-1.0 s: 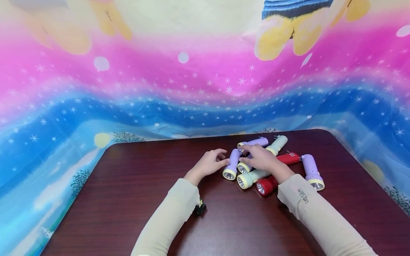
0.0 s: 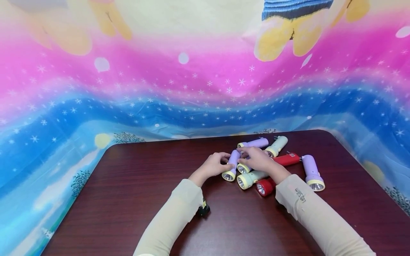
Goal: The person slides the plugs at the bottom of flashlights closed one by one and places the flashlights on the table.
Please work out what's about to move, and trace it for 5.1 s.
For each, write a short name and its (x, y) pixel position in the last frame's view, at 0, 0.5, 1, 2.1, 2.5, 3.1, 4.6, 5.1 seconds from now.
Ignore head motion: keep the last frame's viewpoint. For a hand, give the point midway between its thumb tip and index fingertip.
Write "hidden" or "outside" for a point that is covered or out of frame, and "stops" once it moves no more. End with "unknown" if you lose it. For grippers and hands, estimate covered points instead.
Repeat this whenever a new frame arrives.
purple flashlight: (231, 165) (230, 164) (227, 162) (226, 153) (224, 155) (222, 161) (222, 167) (221, 167)
left hand: (235, 161) (233, 160) (228, 158) (225, 149) (223, 150) (221, 156) (221, 162) (221, 161)
right hand: (239, 155) (236, 154) (233, 153) (231, 143) (229, 144) (229, 149) (225, 154) (225, 153)

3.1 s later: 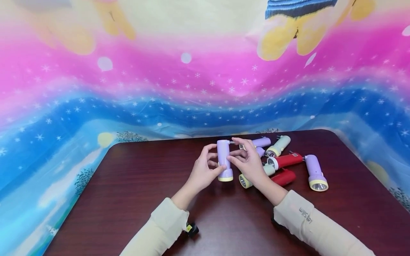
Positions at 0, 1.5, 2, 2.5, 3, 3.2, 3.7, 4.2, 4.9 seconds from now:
purple flashlight: (224, 161) (224, 167) (224, 166) (225, 166) (226, 168) (226, 169) (225, 169) stops
left hand: (223, 156) (224, 161) (223, 160) (225, 161) (225, 163) (226, 164) (225, 164) stops
right hand: (232, 148) (227, 154) (228, 153) (229, 153) (229, 155) (229, 156) (227, 156) (224, 157) (224, 157)

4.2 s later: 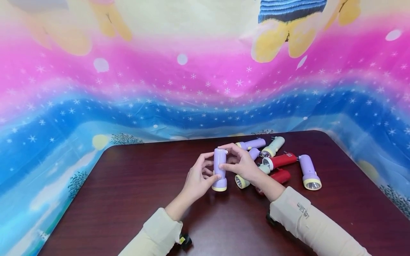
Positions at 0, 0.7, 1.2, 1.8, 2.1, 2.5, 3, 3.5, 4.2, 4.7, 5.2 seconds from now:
purple flashlight: (220, 170) (218, 170) (213, 171) (201, 172) (194, 172) (183, 174) (174, 179) (173, 184) (172, 187) stops
left hand: (220, 165) (219, 165) (213, 166) (201, 167) (194, 168) (184, 169) (174, 174) (174, 179) (174, 181) (173, 184) (173, 184)
right hand: (220, 157) (220, 157) (214, 158) (204, 160) (197, 160) (187, 161) (178, 167) (178, 172) (179, 174) (179, 176) (186, 171)

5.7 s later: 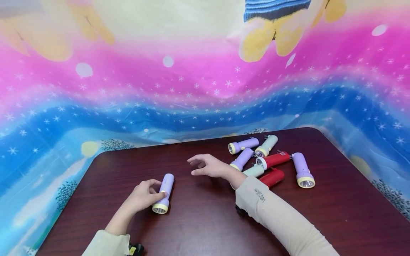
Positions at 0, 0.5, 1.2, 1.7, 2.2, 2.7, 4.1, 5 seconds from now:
pale green flashlight: (247, 175) (247, 175) (247, 175) (247, 175) (247, 175) (247, 175) (244, 177) (238, 177)
left hand: (165, 191) (165, 191) (164, 192) (164, 192) (165, 192) (164, 192) (165, 190) (162, 178)
right hand: (191, 167) (207, 161) (237, 160) (253, 164) (254, 169) (253, 173) (251, 174) (245, 175)

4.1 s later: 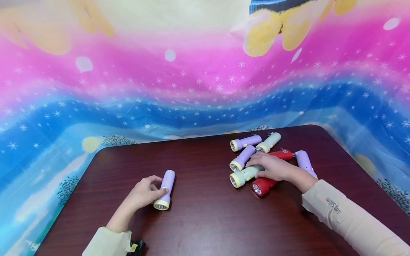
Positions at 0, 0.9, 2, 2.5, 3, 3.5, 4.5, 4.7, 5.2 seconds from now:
pale green flashlight: (247, 175) (241, 175) (225, 178) (215, 181) (209, 183) (207, 185) (207, 180) stops
left hand: (166, 187) (164, 175) (205, 172) (210, 175) (210, 180) (210, 184) (209, 181) stops
right hand: (253, 172) (247, 173) (230, 175) (222, 177) (214, 179) (213, 180) (213, 165) (213, 163) (212, 161)

